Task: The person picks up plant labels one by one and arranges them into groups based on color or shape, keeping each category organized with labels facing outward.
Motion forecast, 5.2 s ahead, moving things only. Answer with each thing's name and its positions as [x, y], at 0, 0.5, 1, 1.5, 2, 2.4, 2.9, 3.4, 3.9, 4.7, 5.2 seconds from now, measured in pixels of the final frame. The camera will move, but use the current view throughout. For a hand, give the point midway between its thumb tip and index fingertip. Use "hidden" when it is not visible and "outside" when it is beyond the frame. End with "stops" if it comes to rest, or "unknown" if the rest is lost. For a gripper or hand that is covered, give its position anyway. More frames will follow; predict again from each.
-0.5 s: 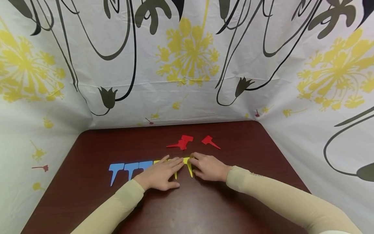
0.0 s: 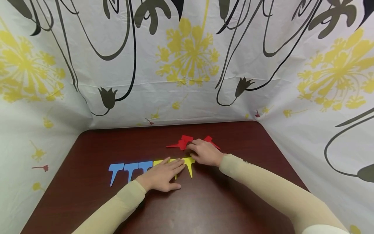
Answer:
red T-shaped plant label: [179, 145] [176, 145] [173, 146] hidden hidden hidden [198, 147] [202, 155] [202, 159] stops
left hand: [187, 176] [183, 176] [178, 177] [175, 177] unknown
right hand: [193, 152] [179, 145] [173, 147] [171, 147] [178, 144] [192, 143] [203, 152] [208, 162] [209, 171] [210, 174] [208, 165]

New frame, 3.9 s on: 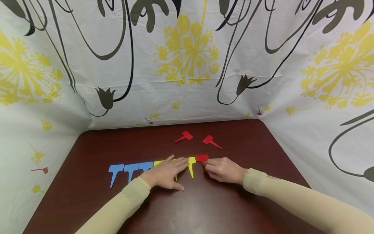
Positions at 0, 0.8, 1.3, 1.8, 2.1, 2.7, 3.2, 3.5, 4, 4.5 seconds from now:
right hand: [210, 172] [211, 174] [209, 165] [209, 164] [207, 164] [197, 146] [185, 138] [181, 140] [180, 142] [182, 138]

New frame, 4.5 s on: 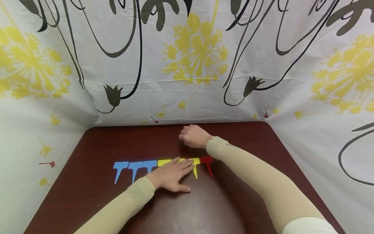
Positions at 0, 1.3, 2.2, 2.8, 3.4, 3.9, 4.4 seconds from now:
red T-shaped plant label: hidden [210, 137] [221, 158] stops
right hand: [187, 138] [217, 142] [228, 166] [228, 168] [224, 163] [225, 159] [228, 150]

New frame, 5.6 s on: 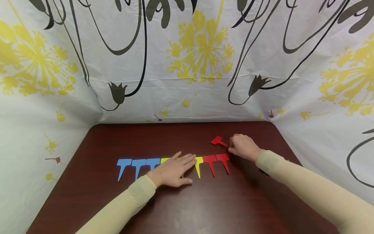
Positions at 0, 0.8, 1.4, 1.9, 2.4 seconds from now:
red T-shaped plant label: [219, 141] [237, 149] [237, 155] stops
right hand: [235, 149] [254, 155] [252, 168] [251, 173] [250, 173]

